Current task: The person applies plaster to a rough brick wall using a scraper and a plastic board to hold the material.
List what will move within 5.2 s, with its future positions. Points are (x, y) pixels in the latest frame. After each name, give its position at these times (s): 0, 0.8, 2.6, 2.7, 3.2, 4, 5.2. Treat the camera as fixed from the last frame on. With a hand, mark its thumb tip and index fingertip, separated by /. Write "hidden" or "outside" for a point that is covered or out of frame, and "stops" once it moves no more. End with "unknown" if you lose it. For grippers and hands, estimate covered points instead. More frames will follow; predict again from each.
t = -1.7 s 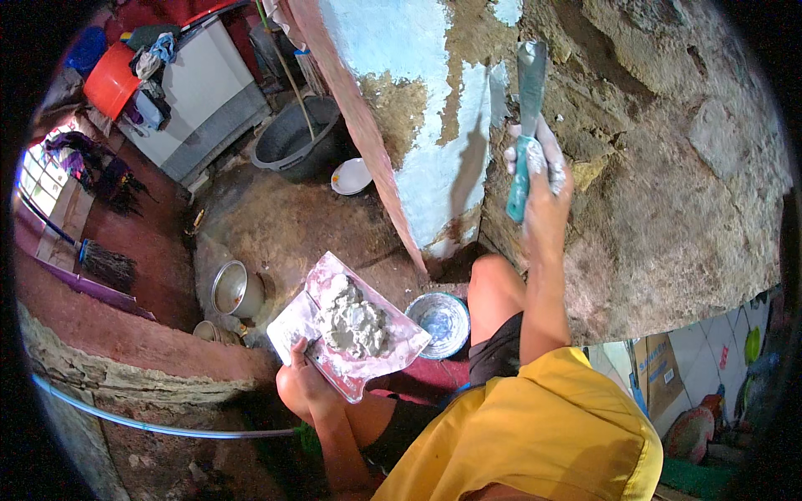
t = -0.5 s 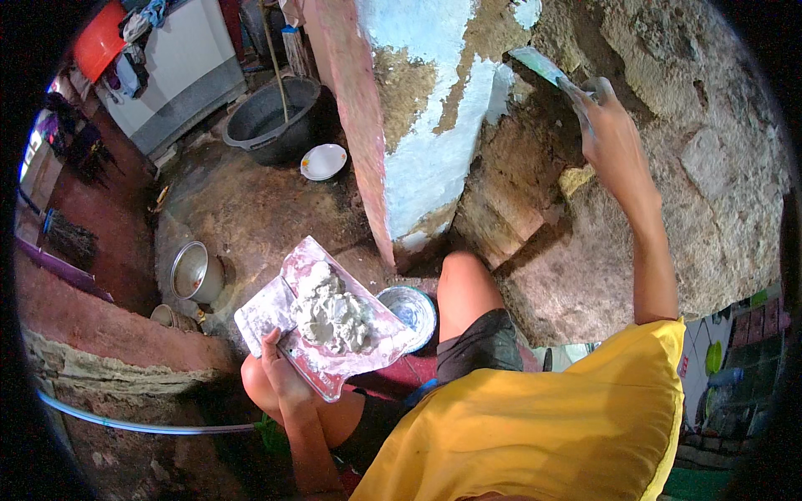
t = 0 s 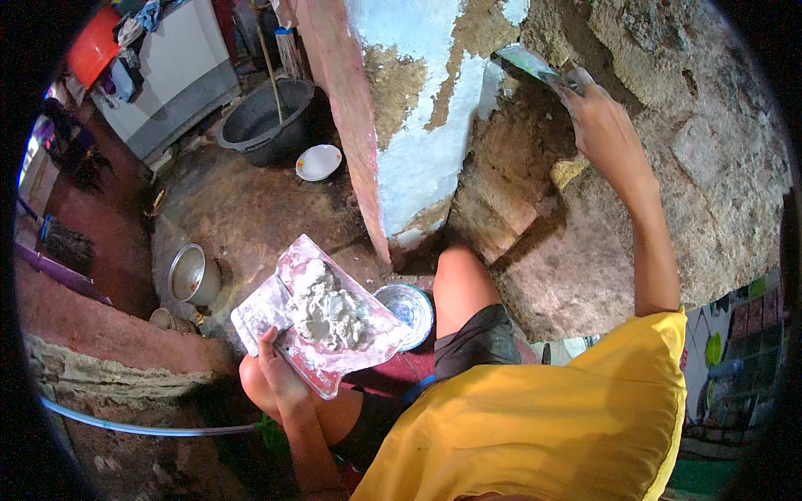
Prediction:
teal-handled scraper: (549, 76) (572, 79) (450, 182) (446, 174) (421, 156) (340, 298) (407, 301)
pink plastic board with plaster: (320, 314) (316, 315) (287, 327) (284, 329) (284, 328) (290, 328) (278, 319)
left hand: (266, 328)/(285, 329) (268, 329)/(284, 316) (239, 345)/(251, 330) (238, 346)/(249, 334) (235, 345)/(254, 337) (236, 341)/(251, 330) (241, 348)/(241, 329)
right hand: (585, 112)/(564, 86) (597, 104)/(588, 81) (443, 206)/(444, 181) (437, 193)/(449, 163) (407, 181)/(425, 157) (365, 300)/(336, 294) (432, 304)/(403, 281)

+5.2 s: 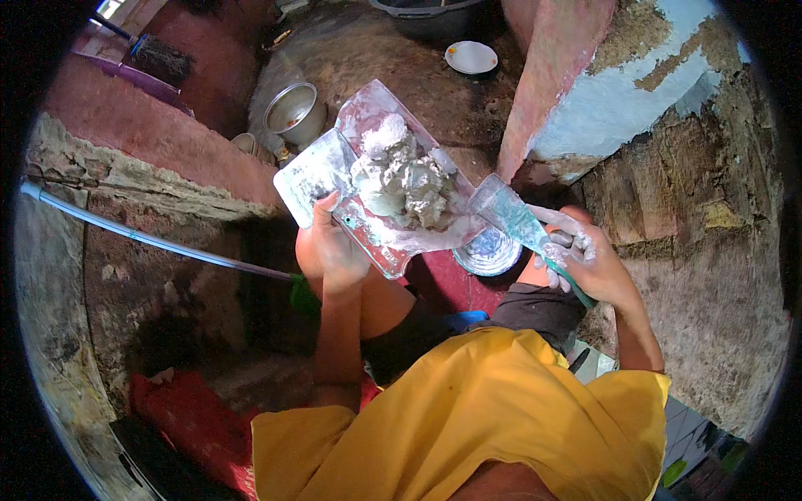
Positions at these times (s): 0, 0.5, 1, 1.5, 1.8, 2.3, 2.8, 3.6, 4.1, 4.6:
teal-handled scraper: (529, 233) (519, 231) (523, 234) (509, 235) (550, 202) (522, 219) (587, 221) (527, 220) (527, 222) (564, 228)
pink plastic board with plaster: (382, 182) (413, 206) (429, 236) (420, 231) (424, 215) (423, 206) (400, 178) (426, 201) (425, 208) (404, 187)
left hand: (326, 195)/(334, 176) (358, 197)/(384, 183) (381, 188)/(412, 186) (378, 186)/(414, 185) (371, 185)/(402, 178) (364, 192)/(396, 177) (347, 195)/(363, 175) (366, 197)/(392, 180) (361, 191)/(395, 177) (343, 189)/(376, 169)
right hand: (552, 251)/(536, 212) (548, 248)/(538, 219) (569, 255)/(537, 233) (588, 244)/(541, 230) (583, 209)/(549, 184) (553, 239)/(528, 223) (596, 247)/(587, 212) (551, 236)/(540, 206) (565, 246)/(543, 224) (592, 248)/(580, 226)

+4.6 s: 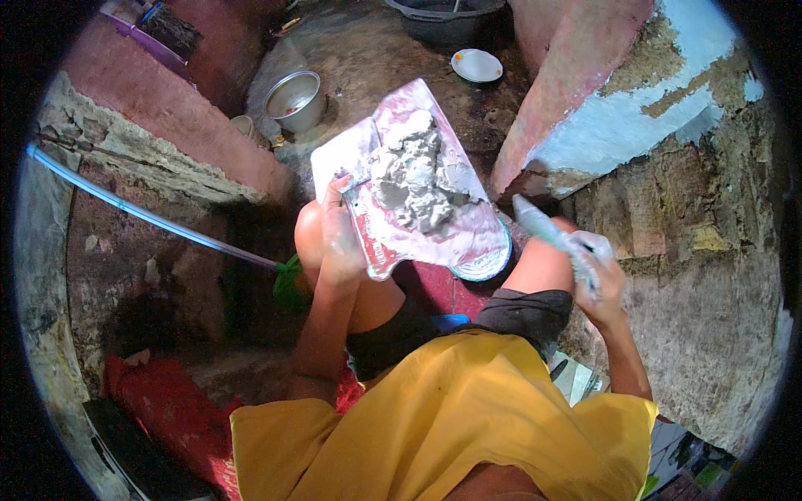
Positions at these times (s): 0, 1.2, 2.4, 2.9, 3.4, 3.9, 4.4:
teal-handled scraper: (556, 238) (525, 227) (716, 172) (735, 111) (728, 85) (716, 76) (736, 89)
pink plastic board with plaster: (403, 182) (423, 196) (425, 180) (413, 180) stops
left hand: (342, 177)/(378, 161) (368, 179)/(394, 169) (364, 177)/(394, 165) (357, 181)/(388, 167) (358, 178)/(390, 163) (373, 171)/(406, 158) (369, 173)/(393, 158)
right hand: (581, 259)/(572, 236) (542, 262)/(540, 238) (708, 202)/(717, 165) (703, 120)/(731, 116) (693, 97)/(730, 88) (679, 97)/(722, 81) (702, 101)/(739, 94)

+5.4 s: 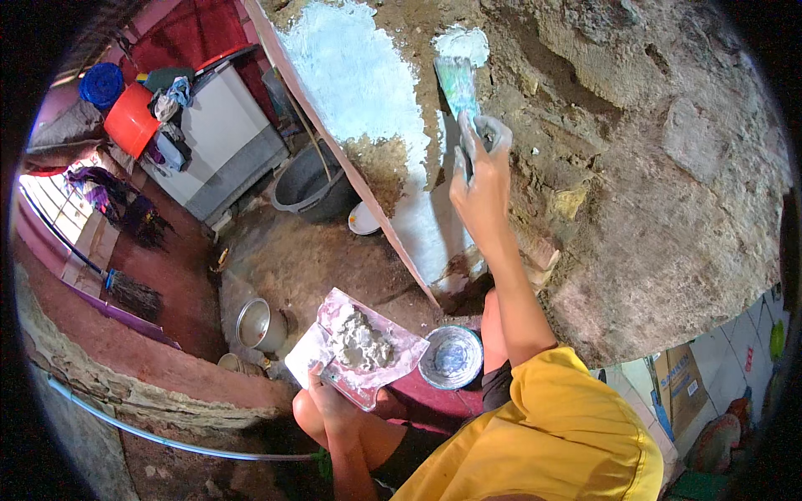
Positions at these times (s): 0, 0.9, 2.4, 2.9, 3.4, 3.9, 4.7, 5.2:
teal-handled scraper: (462, 113) (475, 81) (438, 271) (400, 341) (449, 313) (451, 304) (459, 344) (452, 335)
pink plastic board with plaster: (356, 347) (355, 347) (362, 351) (355, 366) (352, 361) (334, 353) (343, 352) (366, 357)
left hand: (320, 362)/(337, 341) (319, 363)/(334, 344) (311, 360)/(331, 350) (305, 372)/(325, 363) (302, 372)/(321, 366) (293, 372)/(307, 364) (317, 365)/(330, 358) (329, 371)/(343, 355)
right hand: (466, 157)/(467, 113) (477, 128)/(479, 88) (455, 300)/(437, 272) (438, 343)/(403, 341) (475, 328)/(451, 318) (471, 326)/(454, 304) (484, 350)/(468, 340) (474, 342)/(458, 328)

